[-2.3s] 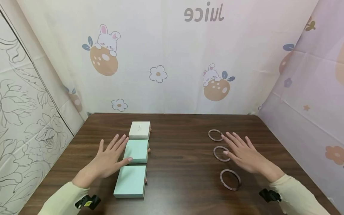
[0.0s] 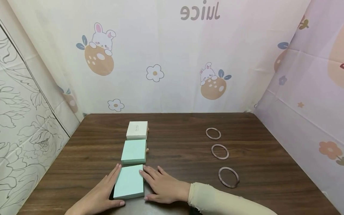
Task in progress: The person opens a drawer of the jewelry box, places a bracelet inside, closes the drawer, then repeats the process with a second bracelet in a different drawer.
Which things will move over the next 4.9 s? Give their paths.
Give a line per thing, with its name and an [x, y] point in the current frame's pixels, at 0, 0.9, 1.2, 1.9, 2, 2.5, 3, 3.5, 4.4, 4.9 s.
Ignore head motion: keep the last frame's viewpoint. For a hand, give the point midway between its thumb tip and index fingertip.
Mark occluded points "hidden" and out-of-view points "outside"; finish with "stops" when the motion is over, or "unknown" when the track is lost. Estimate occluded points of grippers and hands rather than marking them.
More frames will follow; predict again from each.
mint green jewelry box with sliding drawer: [129, 182] [130, 182] [133, 182] [150, 179] [152, 179] [163, 175] [172, 169] [175, 162] [175, 157] [175, 157]
left hand: [129, 183] [130, 184] [133, 184] [149, 180] [151, 181] [161, 176] [170, 169] [174, 162] [175, 157] [174, 157]
right hand: [146, 185] [146, 184] [148, 185] [166, 182] [168, 182] [179, 178] [188, 172] [191, 164] [190, 159] [190, 158]

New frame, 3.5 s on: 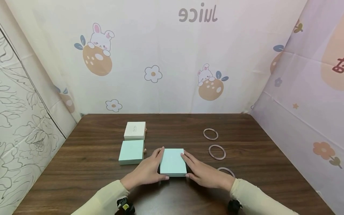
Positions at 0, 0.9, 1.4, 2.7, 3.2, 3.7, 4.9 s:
right hand: [188, 165] [187, 159] [188, 158] [190, 158] [190, 158] [190, 158] [194, 158]

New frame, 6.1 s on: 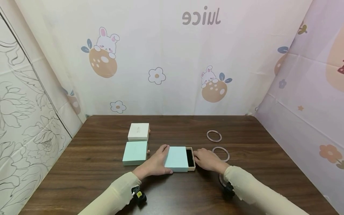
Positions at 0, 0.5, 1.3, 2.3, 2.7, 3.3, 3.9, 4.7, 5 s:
right hand: [200, 159] [201, 159] [202, 159] [204, 159] [206, 160] [208, 159] [209, 160] stops

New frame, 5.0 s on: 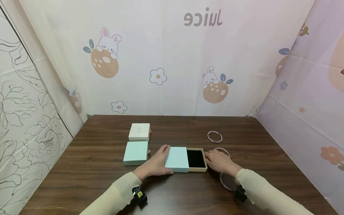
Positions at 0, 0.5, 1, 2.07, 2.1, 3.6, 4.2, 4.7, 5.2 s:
pale pink bangle bracelet: [230, 180] [230, 180] [230, 180] [230, 180] [230, 180] [225, 177] [218, 168] [210, 162] [200, 156]
right hand: [211, 161] [216, 163] [227, 168] [242, 180] [242, 180] [237, 175] [230, 166] [222, 159] [214, 154]

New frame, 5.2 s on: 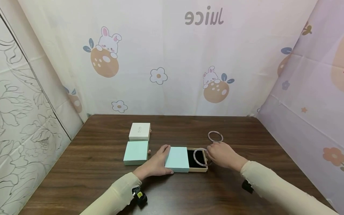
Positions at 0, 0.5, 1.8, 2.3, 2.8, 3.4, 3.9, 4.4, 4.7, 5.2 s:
pale pink bangle bracelet: [202, 157] [199, 156] [196, 158] stops
right hand: [216, 155] [213, 153] [210, 155] [209, 156] [208, 157] [210, 154] [215, 159] [213, 162] stops

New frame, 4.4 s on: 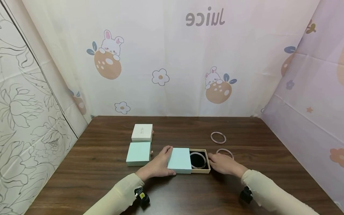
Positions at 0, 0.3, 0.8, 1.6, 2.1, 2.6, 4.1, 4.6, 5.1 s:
right hand: [215, 163] [215, 163] [214, 163] [211, 162] [208, 162] [203, 163] [196, 162] [196, 161] [195, 165]

